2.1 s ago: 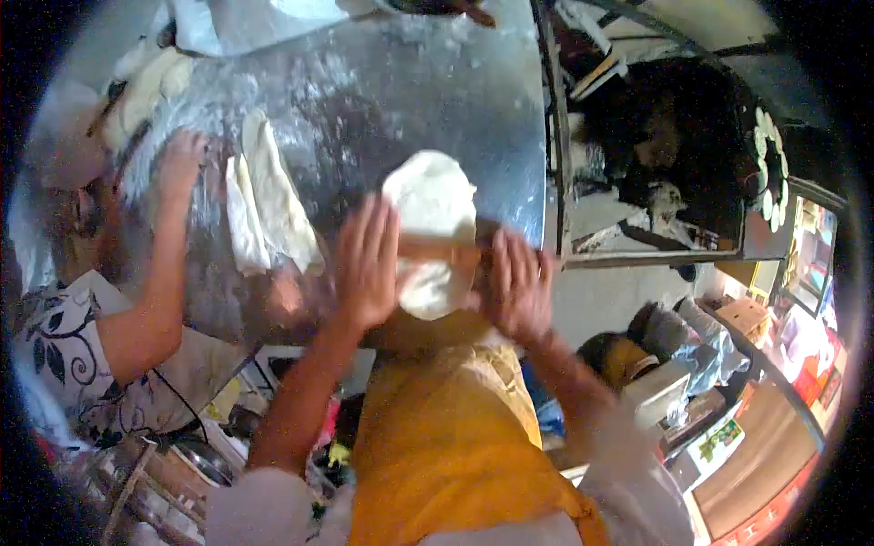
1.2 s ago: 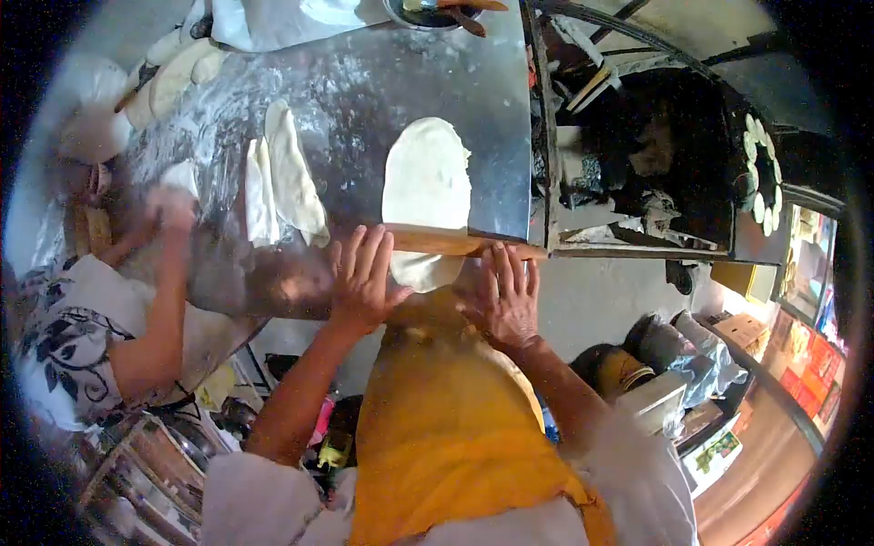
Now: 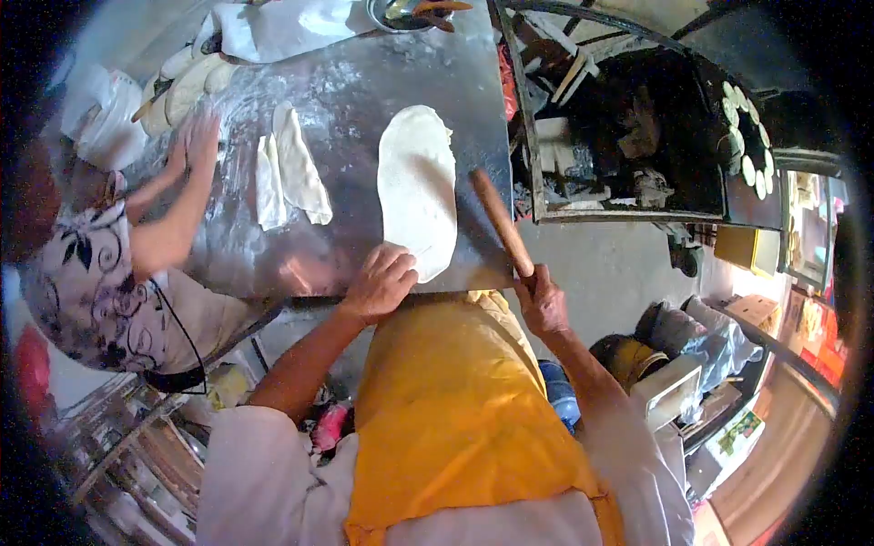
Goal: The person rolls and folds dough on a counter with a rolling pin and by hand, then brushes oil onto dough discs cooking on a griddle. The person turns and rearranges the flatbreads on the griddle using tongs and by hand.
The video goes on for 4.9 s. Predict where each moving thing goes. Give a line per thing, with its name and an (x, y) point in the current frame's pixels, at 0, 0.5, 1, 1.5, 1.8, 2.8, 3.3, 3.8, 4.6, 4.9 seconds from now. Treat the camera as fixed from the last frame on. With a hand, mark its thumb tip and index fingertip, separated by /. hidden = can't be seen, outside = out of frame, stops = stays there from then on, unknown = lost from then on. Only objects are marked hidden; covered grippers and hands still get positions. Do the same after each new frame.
wooden rolling pin: (505, 229) (515, 267) (509, 258) (519, 264) (520, 263) (546, 222) (475, 185) (429, 110) (428, 72) (447, 96)
piece of white dough: (417, 194) (420, 152) (424, 168) (448, 237) (449, 160) (304, 128) (305, 141) (296, 130) (316, 142) (323, 147)
left hand: (409, 282)/(411, 269) (412, 112)/(407, 106) (416, 162)/(402, 145) (434, 240)/(424, 223) (430, 154)/(419, 144) (304, 126)/(296, 131) (315, 201)/(299, 176) (319, 157)/(302, 123) (366, 138)/(345, 100) (262, 76)/(247, 64)
right hand: (520, 282)/(532, 276) (518, 315)/(531, 314) (519, 309)/(533, 309) (525, 313)/(540, 312) (527, 314)/(540, 312) (538, 279)/(544, 282) (497, 235)/(504, 224) (473, 149)/(481, 120) (469, 91)/(475, 71) (490, 116)/(497, 98)

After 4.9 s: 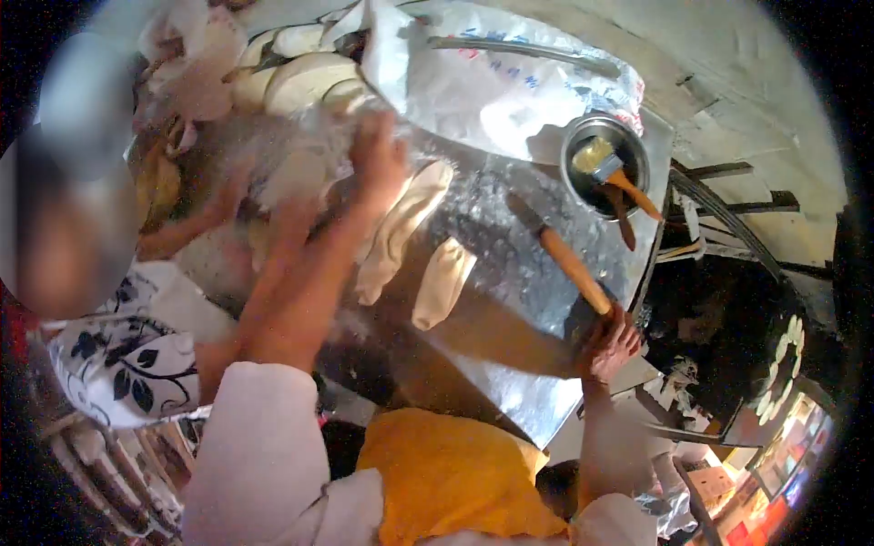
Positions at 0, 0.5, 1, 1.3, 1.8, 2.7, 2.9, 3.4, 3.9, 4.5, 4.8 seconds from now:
wooden rolling pin: (579, 276) (580, 276) (573, 343) (560, 400) (586, 382) (579, 405) (567, 384) (566, 379) (562, 325) (565, 370) (566, 379)
piece of white dough: (350, 97) (360, 119) (512, 391) (505, 383) (501, 368) (598, 301) (517, 370) (510, 371) (472, 330) (506, 392) (501, 374)
left hand: (404, 142)/(391, 116) (363, 123)/(361, 107) (507, 394)/(523, 375) (519, 384)/(518, 374) (520, 363)/(509, 356) (586, 304)/(600, 292) (508, 367)/(522, 356) (554, 378)/(554, 344) (485, 332)/(485, 311) (520, 398)/(524, 374) (544, 366)/(542, 329)
right hand: (603, 323)/(620, 309) (598, 323)/(619, 301) (568, 393)/(582, 377) (555, 446)/(565, 432) (573, 430)/(581, 420) (560, 451)/(567, 442) (562, 432)/(569, 421) (559, 434)/(572, 417) (575, 374)/(590, 359) (573, 414)/(587, 396) (569, 427)/(583, 414)

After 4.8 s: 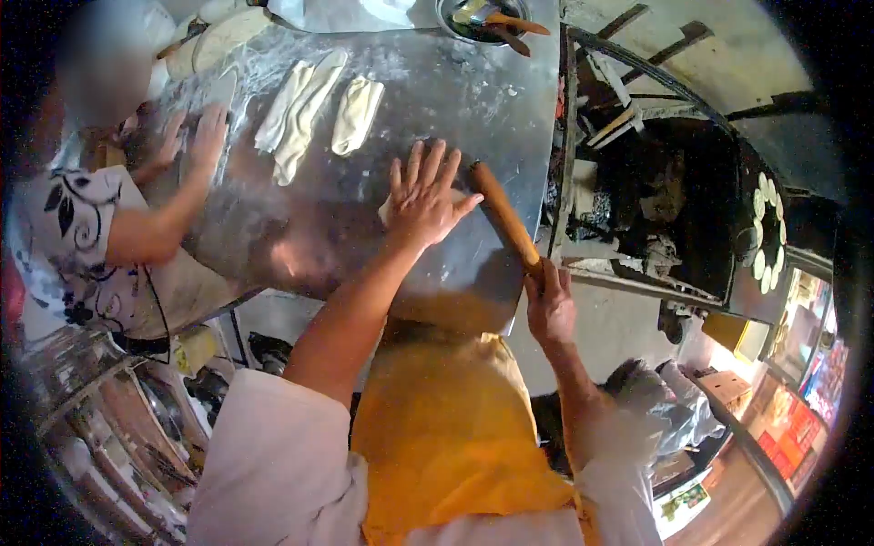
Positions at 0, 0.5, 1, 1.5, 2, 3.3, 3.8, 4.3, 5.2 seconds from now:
wooden rolling pin: (509, 222) (434, 186) (440, 189) (439, 218) (445, 222) (448, 285) (458, 214) (458, 222) (468, 289)
piece of white dough: (421, 207) (422, 201) (430, 193) (436, 189) (442, 183) (449, 214) (443, 210) (448, 202) (447, 213)
left hand: (473, 198)/(456, 154) (425, 162)/(406, 119) (431, 167)/(409, 116) (428, 200)/(403, 146) (438, 236)/(413, 175) (452, 229)/(461, 187) (431, 210)/(420, 166) (433, 218)/(421, 164) (474, 144)/(469, 115)
right hand: (532, 283)/(543, 262) (475, 186)/(496, 146) (470, 190)/(502, 156) (463, 237)/(501, 194) (466, 245)/(496, 200) (493, 310)/(495, 288) (480, 239)/(515, 203) (485, 247)/(517, 207) (520, 317)/(523, 298)

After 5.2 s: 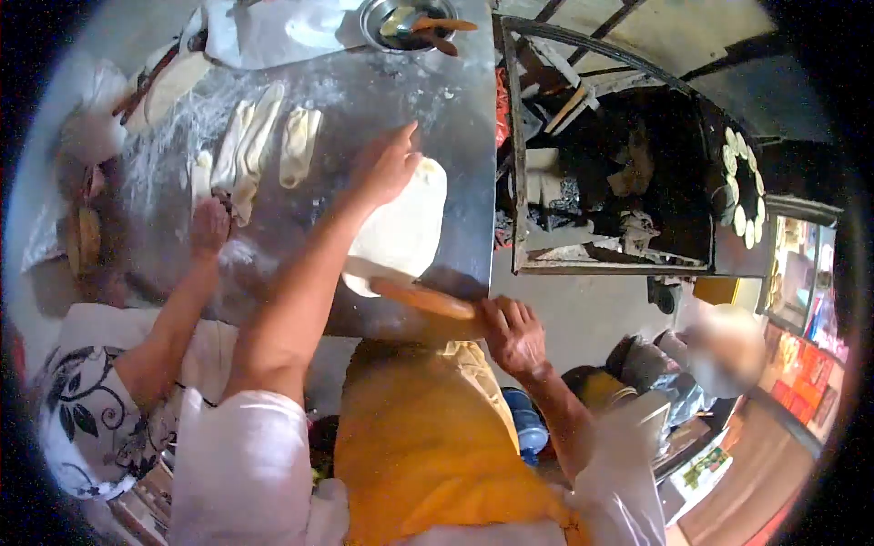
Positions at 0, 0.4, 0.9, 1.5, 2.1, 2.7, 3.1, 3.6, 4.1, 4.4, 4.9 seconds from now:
wooden rolling pin: (434, 302) (510, 303) (488, 252) (421, 191) (428, 160) (430, 246) (421, 306) (434, 333) (489, 300) (487, 302) (480, 304)
piece of white dough: (400, 229) (385, 189) (401, 223) (399, 226) (395, 212) (403, 220) (402, 238) (403, 243) (402, 236) (398, 194) (407, 212)
left hand: (416, 155)/(407, 127) (377, 122)/(379, 121) (421, 288)/(432, 262) (374, 145)/(356, 110) (378, 99)/(358, 69) (402, 208)/(375, 161) (405, 340)/(382, 298) (387, 369)/(392, 344) (399, 323)/(400, 317) (376, 151)/(373, 141) (390, 200)/(384, 191)
right hand: (491, 321)/(490, 302) (519, 355)/(526, 344) (504, 310)/(511, 298) (434, 194)/(443, 154) (433, 125)/(457, 86) (442, 223)/(473, 177) (446, 342)/(462, 302) (487, 354)/(494, 337) (502, 353)/(515, 353) (491, 361)/(505, 362) (486, 360)/(502, 361)

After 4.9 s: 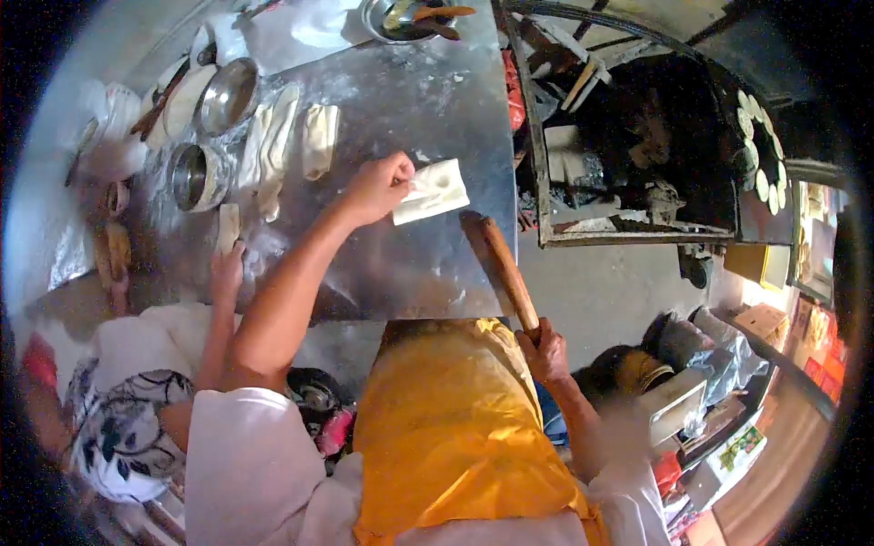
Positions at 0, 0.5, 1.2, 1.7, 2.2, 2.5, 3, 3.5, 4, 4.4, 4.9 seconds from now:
wooden rolling pin: (511, 280) (511, 276) (512, 284) (471, 212) (374, 77) stops
piece of white dough: (430, 191) (400, 209) (440, 165) (290, 235) (278, 237) stops
left hand: (412, 179)/(406, 172) (389, 219)/(382, 198) (429, 159)/(416, 154) (277, 245)/(273, 242) (440, 341)/(445, 325) (485, 358)/(486, 349) (540, 337)/(534, 328) (615, 301)/(609, 296) (685, 302)/(681, 301) (612, 358)/(600, 354) (620, 386)/(625, 378)
right hand: (519, 334)/(535, 334) (519, 335)/(532, 334) (517, 343)/(530, 341) (482, 293)/(494, 274) (507, 354)/(513, 340) (549, 388)/(549, 388) (594, 447)/(589, 449) (601, 423)/(593, 423) (634, 424)/(627, 424) (645, 422)/(641, 424) (674, 349)/(673, 348)

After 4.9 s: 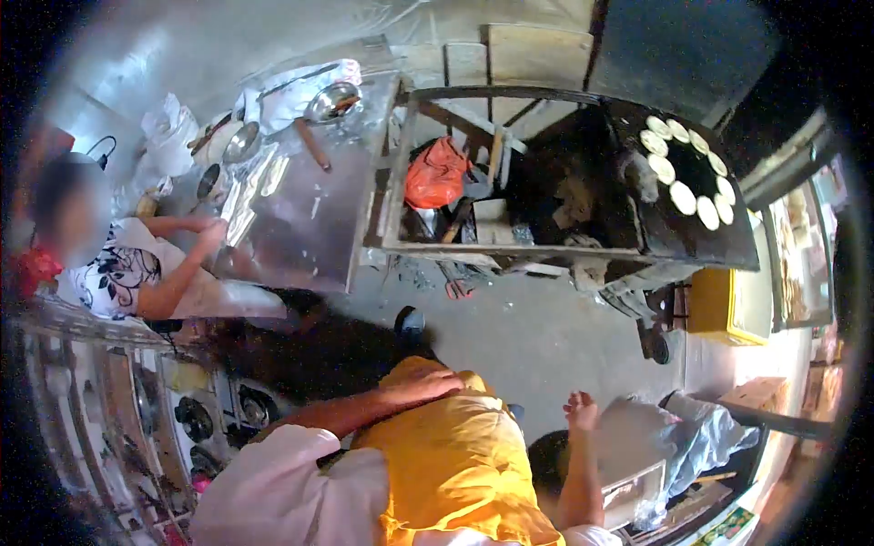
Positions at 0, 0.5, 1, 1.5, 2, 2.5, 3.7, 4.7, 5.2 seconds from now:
steel oil bowl: (333, 102) (333, 102) (333, 102) (338, 102) (419, 190) (552, 352) (682, 273) (462, 381) (362, 314)
orange-handled pastry brush: (345, 101) (345, 101) (345, 101) (345, 101) (345, 101) (573, 379) (699, 297) (479, 383) (479, 383)
left hand: (448, 388)/(459, 384) (346, 191)/(351, 200) (324, 129)/(331, 134) (335, 123)/(341, 124) (390, 216)/(398, 216) (515, 336)/(520, 350) (654, 284)/(655, 280) (469, 390)/(474, 378) (356, 374)/(363, 366)
right hand: (577, 396)/(576, 395) (456, 375)/(459, 381) (445, 342)/(448, 347) (438, 353)/(445, 355) (398, 242)/(433, 224) (590, 388)/(601, 380) (722, 303)/(720, 299) (510, 384)/(511, 389) (404, 307)/(408, 309)

